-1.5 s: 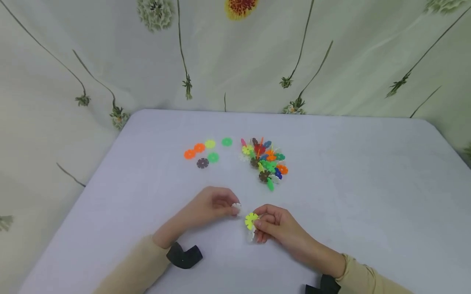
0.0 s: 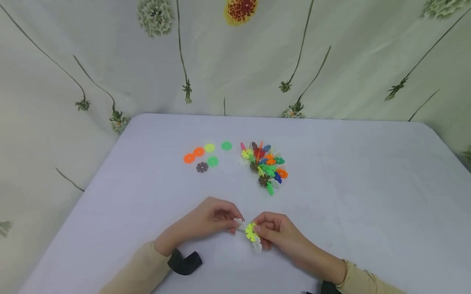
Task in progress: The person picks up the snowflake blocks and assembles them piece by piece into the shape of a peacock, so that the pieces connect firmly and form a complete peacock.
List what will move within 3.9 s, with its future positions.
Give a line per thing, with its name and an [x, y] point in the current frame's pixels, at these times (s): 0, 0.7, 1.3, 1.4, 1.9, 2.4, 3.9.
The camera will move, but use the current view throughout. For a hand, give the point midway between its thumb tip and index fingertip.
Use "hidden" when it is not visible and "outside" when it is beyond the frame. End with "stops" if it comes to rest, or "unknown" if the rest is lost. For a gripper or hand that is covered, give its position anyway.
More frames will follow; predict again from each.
yellow and white snowflake block assembly: [252, 234] [254, 233] [254, 233] [254, 234] [251, 202] [257, 213] [250, 222]
white snowflake block: [241, 225] [242, 223] [244, 224] [244, 225] [238, 200] [248, 222] [250, 236]
brown snowflake block: [202, 167] [202, 167] [202, 167] [202, 167] [202, 167] [202, 167] [237, 199]
left hand: [231, 224] [231, 222] [234, 225] [234, 226] [231, 205] [199, 176] [226, 196]
right hand: [242, 228] [244, 225] [244, 224] [244, 224] [247, 205] [246, 216] [242, 219]

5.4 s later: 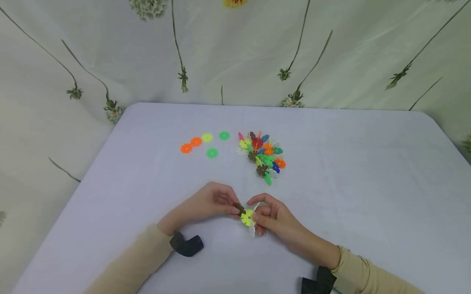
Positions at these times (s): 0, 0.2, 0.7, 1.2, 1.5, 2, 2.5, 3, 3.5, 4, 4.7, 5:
yellow and white snowflake block assembly: [248, 218] [248, 219] [249, 211] [248, 204] [248, 195] [251, 201] [252, 200] [253, 202] [244, 219] [252, 216] stops
white snowflake block: [252, 230] [252, 232] [250, 223] [242, 212] [239, 200] [245, 208] [248, 192] [251, 192] hidden hidden hidden hidden
brown snowflake block: [238, 208] [239, 210] [243, 201] [245, 193] [248, 186] [249, 190] [249, 194] hidden hidden hidden hidden hidden
green snowflake block: [213, 153] [213, 153] [213, 153] [213, 153] [213, 153] [213, 153] [213, 153] [211, 166] [243, 210] [244, 207] stops
left hand: [229, 210] [230, 213] [229, 199] [229, 195] [233, 203] [223, 188] [198, 158] [204, 167] [237, 205] [235, 200] stops
right hand: [240, 210] [240, 210] [242, 205] [245, 199] [246, 198] [247, 202] [246, 207] [245, 211] [241, 216] [247, 206] stops

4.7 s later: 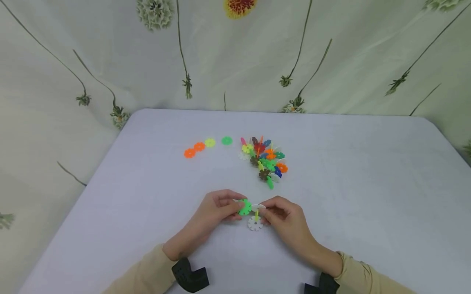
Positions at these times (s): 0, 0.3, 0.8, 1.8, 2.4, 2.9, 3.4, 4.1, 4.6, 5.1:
yellow and white snowflake block assembly: [256, 218] [258, 218] [257, 220] [233, 233] stops
brown snowflake block: hidden hidden [256, 207] [224, 225] stops
green snowflake block: [245, 207] [245, 208] [248, 213] [244, 228] stops
white snowflake block: [244, 155] [244, 155] [244, 155] [244, 155] [233, 166] [227, 190] [220, 191] [227, 195] [236, 199] [239, 197]
green snowflake block: [227, 140] [227, 140] [227, 140] [227, 140] [227, 140] [227, 140] [237, 163] [252, 197] [250, 202] [250, 202]
left hand: [235, 202] [235, 204] [238, 207] [227, 153] [227, 167] [218, 188] [212, 189] [219, 192] [229, 198] [231, 200]
right hand: [249, 209] [249, 210] [249, 212] [237, 229] [244, 213] [236, 186] [214, 140] [232, 188] [243, 198] [243, 199]

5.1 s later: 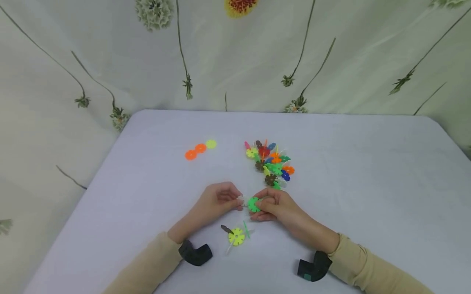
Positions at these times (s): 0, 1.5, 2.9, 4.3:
white snowflake block: [242, 201] [250, 202] [245, 209] [248, 216]
orange snowflake block: [191, 155] [190, 152] [240, 192] [240, 195]
left hand: [234, 202] [183, 153] [233, 193] [233, 198]

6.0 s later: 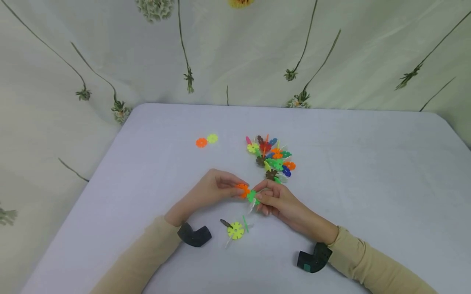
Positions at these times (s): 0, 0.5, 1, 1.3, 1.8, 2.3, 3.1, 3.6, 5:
white snowflake block: [252, 207] [258, 204] [246, 208] [247, 204] [251, 210] [252, 212] [251, 217] [253, 218] [257, 205]
green snowflake block: [253, 198] [257, 196] [251, 196] [253, 193] [251, 197] [249, 200] [247, 204] [248, 208] [253, 194]
orange snowflake block: [244, 190] [249, 189] [243, 190] [247, 187] [240, 200] [240, 207] [238, 212] [240, 217] [244, 199]
orange snowflake block: [202, 142] [202, 142] [202, 142] [202, 142] [200, 144] [198, 145] [248, 190] [251, 195] [260, 184]
left hand: [236, 191] [241, 191] [210, 161] [192, 141] [190, 143] [189, 144] [241, 184] [245, 189] [254, 191]
right hand: [245, 194] [247, 188] [245, 193] [246, 192] [242, 197] [242, 200] [241, 205] [241, 207] [247, 192]

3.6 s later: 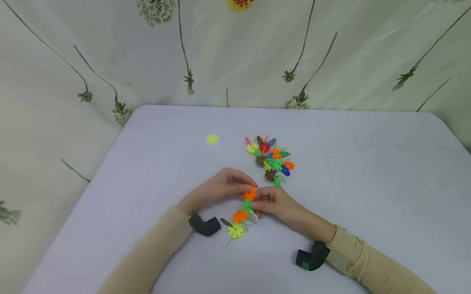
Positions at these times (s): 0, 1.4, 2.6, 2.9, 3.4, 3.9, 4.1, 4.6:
white snowflake block: [252, 216] [257, 204] [251, 205] [253, 208] [245, 212] [246, 207] stops
green snowflake block: [247, 207] [252, 193] [250, 193] [249, 195] [246, 198] [250, 197] stops
orange snowflake block: [240, 216] [244, 198] [240, 195] [240, 199] [235, 197] [242, 194] hidden hidden
orange snowflake block: [250, 194] [259, 183] [260, 185] [256, 186] [257, 194] [256, 189] stops
yellow snowflake block: [213, 139] [213, 139] [213, 139] [213, 139] [212, 146] [245, 184] stops
left hand: [245, 188] [254, 190] [201, 133] [204, 140] [208, 151] [237, 184] stops
right hand: [241, 206] [247, 191] [244, 193] [244, 189] [243, 195] [249, 190] stops

